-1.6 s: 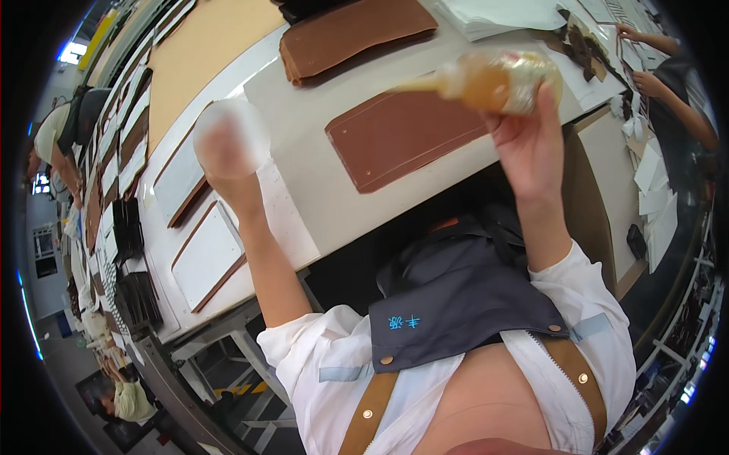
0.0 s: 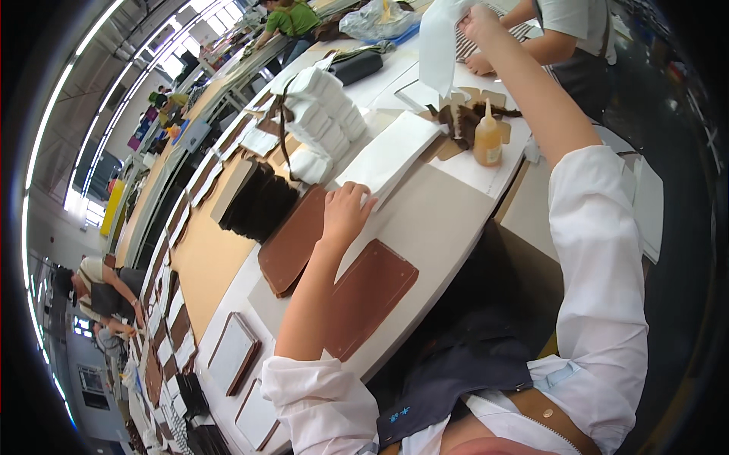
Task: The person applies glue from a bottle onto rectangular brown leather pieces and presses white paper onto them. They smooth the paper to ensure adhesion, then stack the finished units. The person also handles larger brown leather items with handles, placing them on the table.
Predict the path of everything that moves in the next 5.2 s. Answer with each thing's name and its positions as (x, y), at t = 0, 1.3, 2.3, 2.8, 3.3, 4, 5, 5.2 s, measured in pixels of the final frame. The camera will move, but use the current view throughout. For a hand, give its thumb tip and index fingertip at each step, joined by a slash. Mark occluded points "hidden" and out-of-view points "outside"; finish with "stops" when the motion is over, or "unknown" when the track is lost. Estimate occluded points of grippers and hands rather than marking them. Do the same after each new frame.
white paper sheet: (391, 157) (353, 137) (314, 201) (255, 246) (343, 282) (325, 235) (151, 240) (138, 251)
white paper sheet: (439, 43) (452, 68) hidden hidden hidden hidden hidden hidden
left hand: (374, 201)/(367, 194) (308, 147)/(316, 142) (276, 175)/(299, 169) (174, 262)/(196, 234) (287, 301)/(302, 302) (275, 224)/(269, 223) (119, 242)/(113, 252) (114, 237)/(112, 249)
right hand: (463, 7)/(455, 4) (482, 29)/(477, 30) (311, 185)/(303, 159) (345, 210)/(336, 199) (381, 227)/(380, 231) (379, 217)/(369, 220) outside outside

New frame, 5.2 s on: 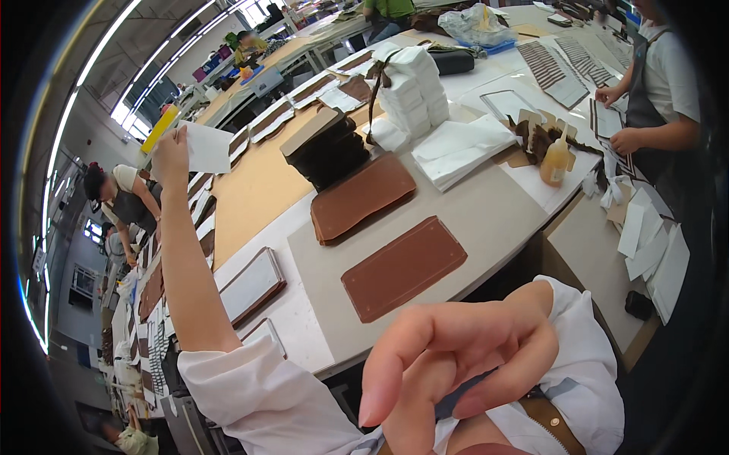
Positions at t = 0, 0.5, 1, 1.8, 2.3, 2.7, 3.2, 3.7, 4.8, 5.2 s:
white paper sheet: (206, 149) (317, 131) (425, 287) (409, 265) (415, 279) (405, 274) stops
left hand: (185, 128)/(178, 139) (304, 137)/(300, 139) (373, 289)/(371, 266) (338, 255)/(352, 287) (368, 299)/(357, 281) (368, 302)/(361, 289) (364, 297)/(355, 287) stops
right hand: (481, 414)/(361, 404) (401, 400)/(315, 385) (420, 295)/(423, 261) (473, 218)/(466, 231) (466, 229)/(462, 239) (450, 225)/(450, 234) (445, 222)/(453, 232) (443, 222)/(443, 227) (444, 234)/(443, 225) (447, 234)/(447, 226)

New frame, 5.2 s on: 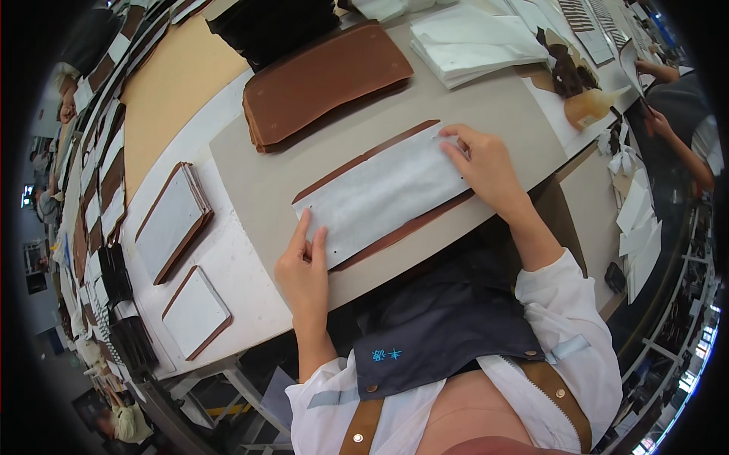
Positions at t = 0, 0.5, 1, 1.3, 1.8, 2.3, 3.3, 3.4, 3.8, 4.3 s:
left hand: (320, 232)/(306, 213) (320, 232)/(304, 212) (317, 230)/(304, 212) (319, 236)/(302, 212) (375, 222)/(368, 192) (385, 218)/(377, 182) (449, 201)/(434, 138) (441, 199)/(423, 139) (441, 201)/(430, 147) (443, 202)/(430, 154)
right hand: (448, 147)/(447, 136) (447, 147)/(447, 133) (447, 147)/(445, 132) (449, 150)/(447, 133) (419, 188)/(409, 169) (420, 181)/(406, 163) (509, 177)/(506, 160) (497, 173)/(496, 158) (473, 164)/(479, 157) (458, 165)/(468, 160)

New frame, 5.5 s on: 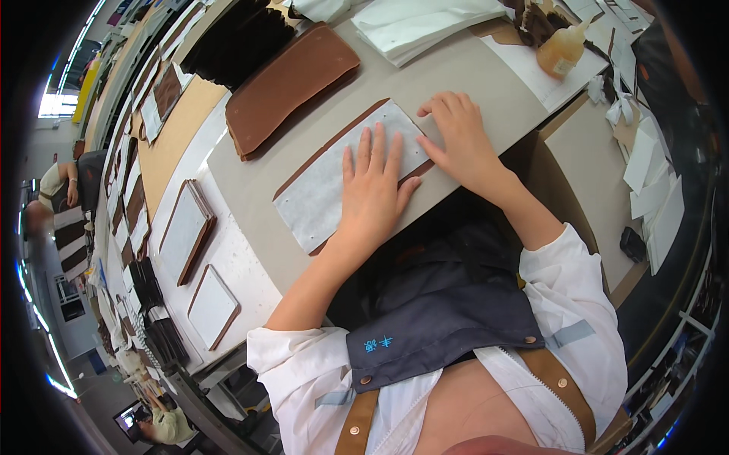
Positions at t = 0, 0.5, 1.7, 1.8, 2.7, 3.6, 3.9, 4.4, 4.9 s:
left hand: (415, 182)/(396, 136) (392, 196)/(356, 150) (352, 223)/(341, 207) (352, 223)/(341, 206) (376, 191)/(371, 182) (374, 240)/(349, 200) (367, 248)/(339, 204) unknown
right hand: (422, 138)/(422, 112) (398, 182)/(395, 112) (401, 177)/(397, 176) (401, 176)/(397, 176) (398, 170)/(390, 172) (429, 195)/(406, 154) (441, 193)/(423, 140) (444, 202)/(425, 144) (397, 198)/(378, 183)

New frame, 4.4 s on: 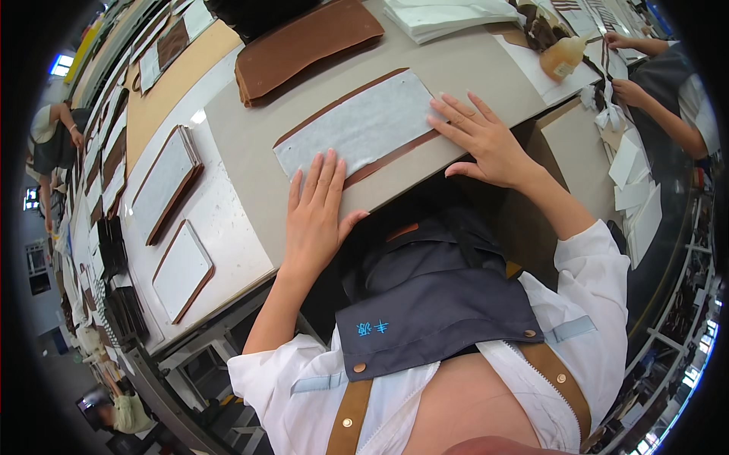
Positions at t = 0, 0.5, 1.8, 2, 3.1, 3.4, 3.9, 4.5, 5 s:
right hand: (446, 171)/(435, 113) (403, 161)/(388, 141) (407, 165)/(386, 158) (403, 163)/(379, 154) (381, 172)/(365, 167) (396, 179)/(365, 163) (359, 236)/(326, 171) (371, 156)/(363, 95) (447, 93)/(457, 59)

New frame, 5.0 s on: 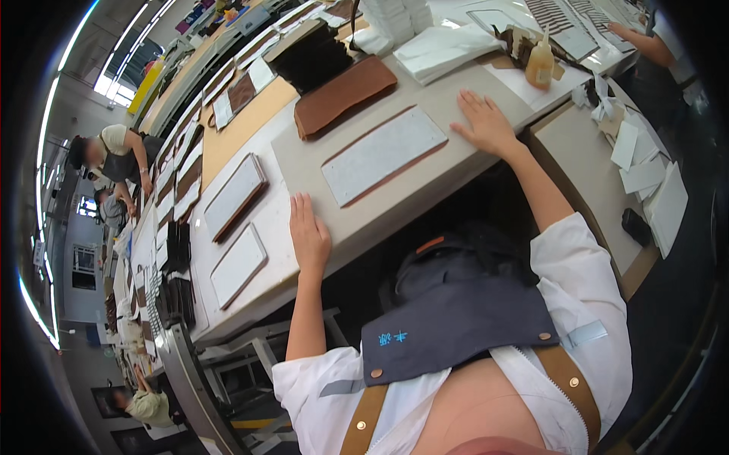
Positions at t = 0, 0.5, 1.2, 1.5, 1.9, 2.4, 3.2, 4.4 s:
rectangular brown leather piece: (384, 156) (384, 156) (384, 156) (384, 156) (384, 156) (384, 156) (383, 163) (246, 200)
white paper sheet: (384, 155) (384, 155) (384, 155) (384, 155) (384, 155) (384, 155) (383, 163) (246, 199)
left hand: (315, 217)/(305, 195) (310, 219)/(313, 204) (311, 221)/(305, 208) (316, 229)/(307, 212) (319, 229)/(309, 215) (316, 237)/(308, 219) (328, 197)/(321, 198) (212, 222)/(216, 226)
right hand: (455, 122)/(460, 93) (462, 115)/(461, 94) (458, 149)/(456, 116) (463, 150)/(459, 121) (467, 150)/(459, 124) (470, 147)/(459, 125) (481, 128)/(465, 121) (493, 133)/(480, 123)

